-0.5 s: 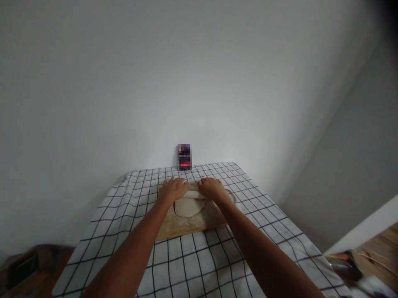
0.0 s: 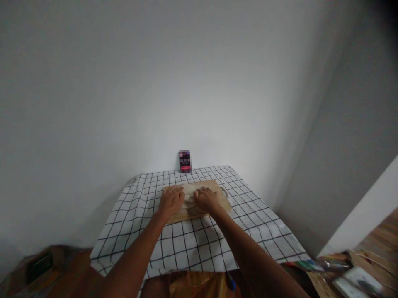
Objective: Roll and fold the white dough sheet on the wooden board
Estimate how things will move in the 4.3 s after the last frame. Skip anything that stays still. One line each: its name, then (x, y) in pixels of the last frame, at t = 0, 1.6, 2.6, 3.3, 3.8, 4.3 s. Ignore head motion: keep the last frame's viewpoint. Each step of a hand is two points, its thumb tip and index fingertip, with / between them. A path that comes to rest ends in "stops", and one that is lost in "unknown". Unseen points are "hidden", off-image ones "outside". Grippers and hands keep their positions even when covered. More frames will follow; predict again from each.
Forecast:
pale rolling pin: (190, 204) (190, 187) (190, 188) (190, 192) (189, 190) (188, 186)
right hand: (197, 193)/(198, 196) (193, 177)/(193, 179) (193, 175)/(192, 176) (195, 182)/(197, 186) (193, 180)/(195, 185) (191, 174)/(195, 177)

